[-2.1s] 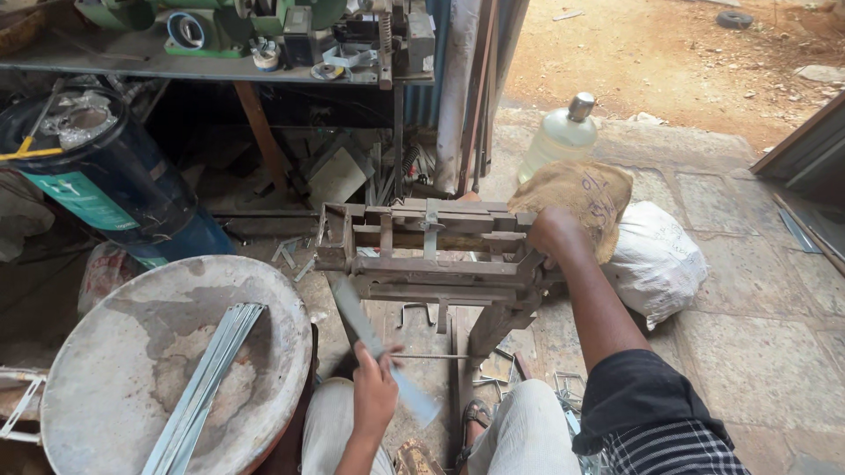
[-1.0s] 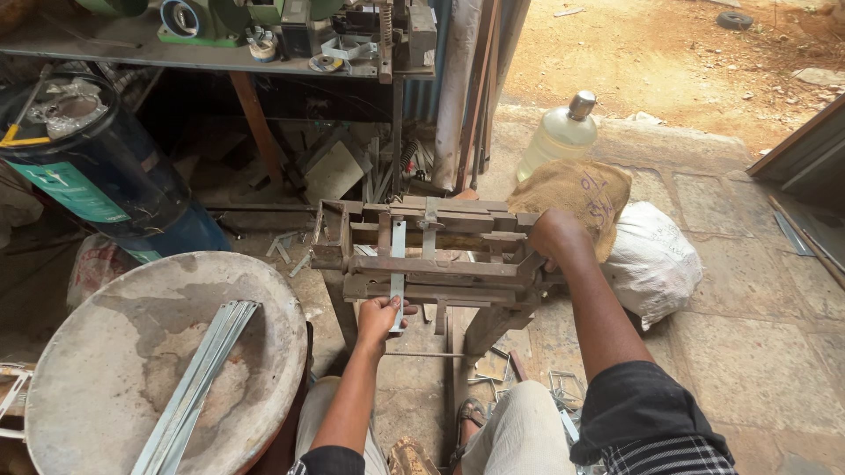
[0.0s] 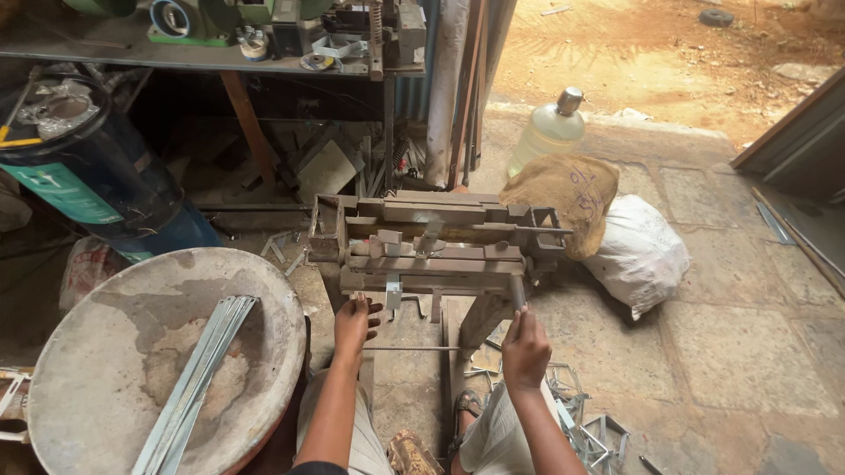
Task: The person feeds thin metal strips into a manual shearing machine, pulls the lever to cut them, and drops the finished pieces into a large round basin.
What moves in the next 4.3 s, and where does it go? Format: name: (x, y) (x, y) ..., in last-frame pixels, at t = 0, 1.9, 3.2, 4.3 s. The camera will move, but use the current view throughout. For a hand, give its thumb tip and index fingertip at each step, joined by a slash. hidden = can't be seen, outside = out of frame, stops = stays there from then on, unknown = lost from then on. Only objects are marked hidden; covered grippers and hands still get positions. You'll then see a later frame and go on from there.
steel machine lever: (519, 298) (523, 243) (526, 252) (527, 253)
bundle of metal strips: (195, 383) (219, 375) (212, 356) (212, 356)
left hand: (362, 293)/(373, 302) (274, 344)/(253, 334) (204, 362)/(200, 360) (399, 334)/(407, 333)
right hand: (517, 310)/(520, 313) (529, 223)/(534, 233) (533, 230)/(533, 236) (535, 233)/(535, 238)

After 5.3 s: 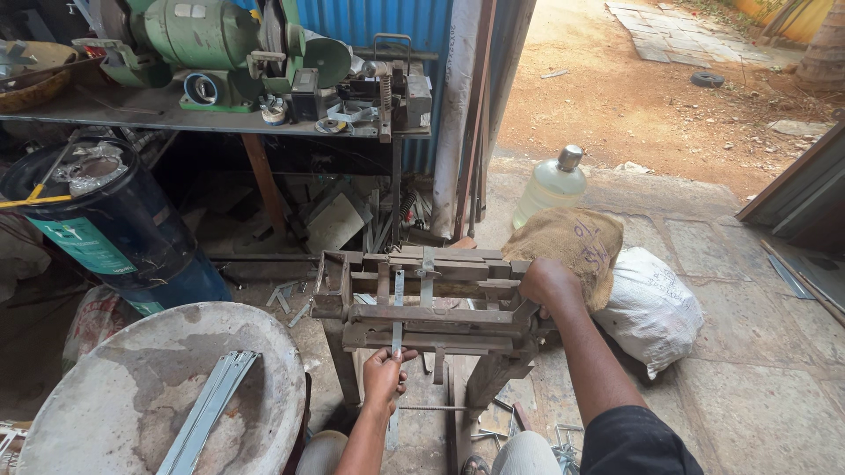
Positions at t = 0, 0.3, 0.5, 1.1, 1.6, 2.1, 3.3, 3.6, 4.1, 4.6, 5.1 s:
flat galvanized metal strip: (396, 351) (395, 352) (398, 353) (398, 353) (383, 349) (393, 395) (397, 324) (398, 324) (398, 315) (388, 308) (472, 422)
steel machine lever: (528, 309) (530, 315) (526, 346) (534, 335) (527, 310) (529, 309) (528, 311) (529, 349) (531, 338) (521, 303) (521, 305)
left hand: (399, 350)/(407, 352) (398, 348)/(406, 351) (389, 347)/(395, 354) (380, 350)/(386, 328) (379, 362)/(380, 358) (395, 411)/(403, 418) (400, 342)/(406, 350) (389, 337)/(398, 349) (370, 351)/(371, 333) (395, 338)/(391, 329) (474, 454)/(483, 437)
right hand: (535, 287)/(537, 292) (528, 303)/(539, 305) (527, 344)/(536, 353) (531, 325)/(540, 327) (538, 291)/(541, 294) (538, 289)/(540, 294) (540, 285)/(543, 290) (532, 347)/(539, 355) (533, 339)/(541, 335) (533, 292)/(539, 291) (526, 284)/(534, 292)

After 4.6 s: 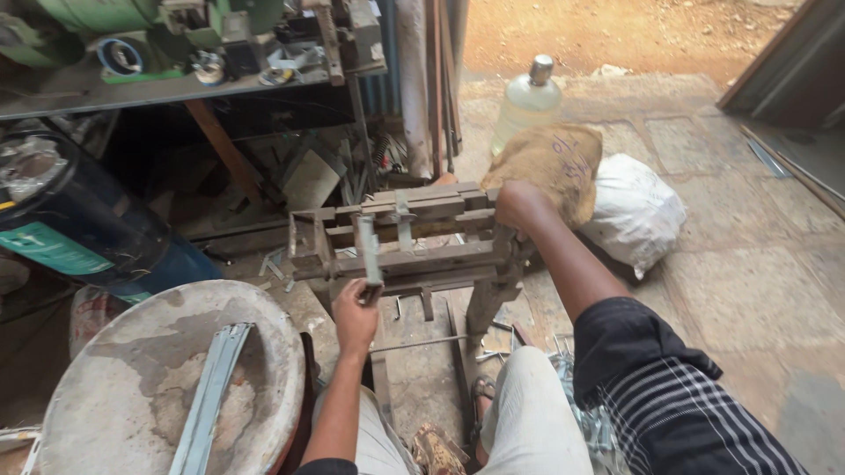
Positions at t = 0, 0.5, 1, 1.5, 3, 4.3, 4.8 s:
flat galvanized metal strip: (370, 261) (468, 357) hidden hidden hidden hidden hidden
flat galvanized metal strip: hidden hidden hidden hidden (382, 355) (377, 299) (377, 299)
bundle of metal strips: (209, 400) (209, 400) (209, 400) (195, 429) (191, 406) stops
left hand: (380, 290)/(376, 282) (472, 386)/(479, 369) (554, 371)/(557, 343) (228, 413)/(198, 414) (391, 361)/(399, 360) (385, 295)/(394, 299) (384, 296)/(395, 299)

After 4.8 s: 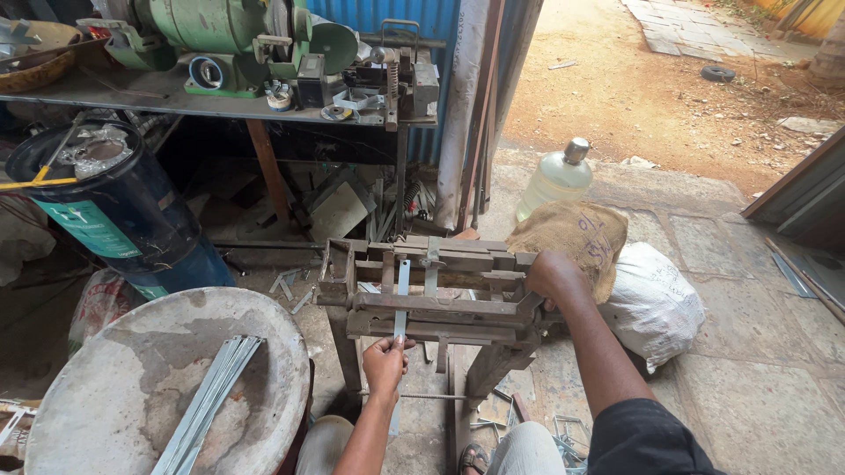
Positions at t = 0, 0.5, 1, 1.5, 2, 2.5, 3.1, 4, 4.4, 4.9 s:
flat galvanized metal strip: (399, 339) (402, 340) (402, 340) (391, 338) (396, 382) (400, 321) (401, 314) (403, 313) (403, 291) (433, 377)
steel machine lever: (531, 302) (538, 345) (539, 325) (536, 301) (533, 301) (532, 302) (531, 302) (534, 346) (530, 301) (527, 301)
left hand: (401, 336)/(410, 341) (390, 339)/(398, 345) (376, 340)/(381, 324) (395, 345)/(388, 339) (397, 396)/(405, 404) (402, 340)/(410, 351) (402, 333)/(410, 342) (382, 338)/(385, 341) (401, 330)/(393, 308) (418, 416)/(428, 406)
right hand: (538, 281)/(542, 286) (542, 343)/(546, 353) (538, 320)/(551, 324) (547, 277)/(553, 281) (548, 277)/(551, 280) (547, 279)/(549, 284) (541, 278)/(548, 283) (536, 348)/(543, 354) (544, 285)/(549, 285) (541, 276)/(546, 275)

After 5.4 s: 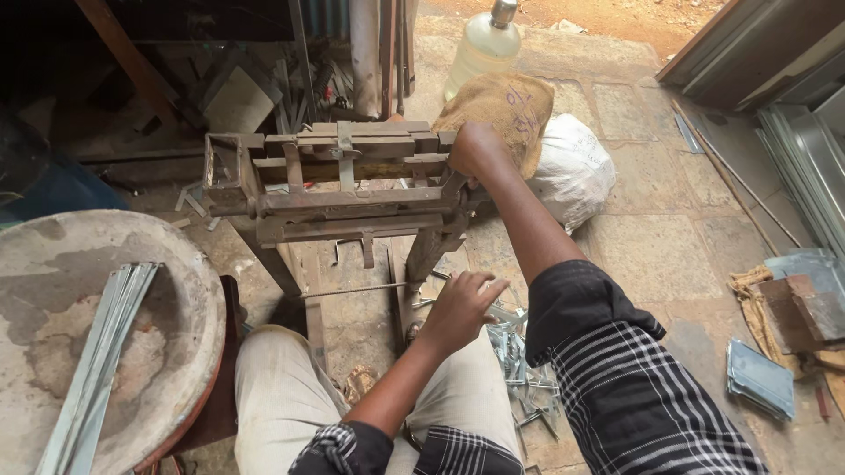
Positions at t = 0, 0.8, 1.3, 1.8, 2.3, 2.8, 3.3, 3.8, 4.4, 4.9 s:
flat galvanized metal strip: hidden hidden hidden (117, 331) (304, 307) (309, 299) (317, 249) (318, 249) (321, 256) (321, 256)
steel machine lever: (454, 185) (455, 186) (453, 188) (454, 187) (456, 185) (454, 186) (455, 188) (454, 187) (459, 234) (466, 223)
bundle of metal strips: (100, 367) (84, 382) (98, 384) (61, 381) stops
left hand: (491, 316)/(497, 289) (106, 384)/(79, 384) (108, 390)/(94, 394) (129, 350)/(140, 347) (305, 326)/(314, 323) (315, 313)/(326, 311) (321, 258)/(330, 255) (320, 259)/(326, 253) (314, 256)/(313, 252) (291, 246)/(292, 223)
right hand: (462, 158)/(469, 160) (461, 158)/(469, 163) (460, 162)/(471, 168) (458, 158)/(470, 163) (467, 158)/(472, 163) (466, 157)/(471, 163) (465, 156)/(470, 162) (465, 157)/(468, 164) (464, 242)/(469, 246) (464, 222)/(473, 227)

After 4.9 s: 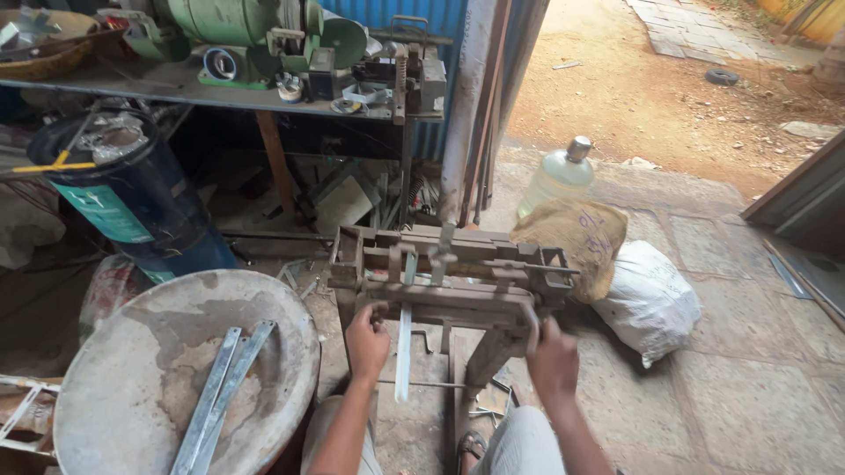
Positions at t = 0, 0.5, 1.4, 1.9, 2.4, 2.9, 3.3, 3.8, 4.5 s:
flat galvanized metal strip: (404, 336) (401, 301) (368, 357) (396, 380) (397, 365) (400, 317) (401, 309) stops
steel machine lever: (533, 327) (524, 294) (526, 294) (526, 295) (527, 294) (527, 294) stops
left hand: (379, 325)/(383, 306) (408, 311)/(401, 304) (375, 371)/(377, 362) (396, 397)/(407, 395) (399, 383)/(410, 385) (403, 337)/(411, 340) (403, 327)/(413, 331) stops
right hand: (532, 325)/(540, 332) (536, 279)/(542, 279) (540, 273)/(542, 277) (539, 272)/(542, 275) (541, 271)/(542, 277) (539, 270)/(542, 277) (540, 270)/(543, 277) (540, 272)/(543, 278) (533, 282)/(544, 282)

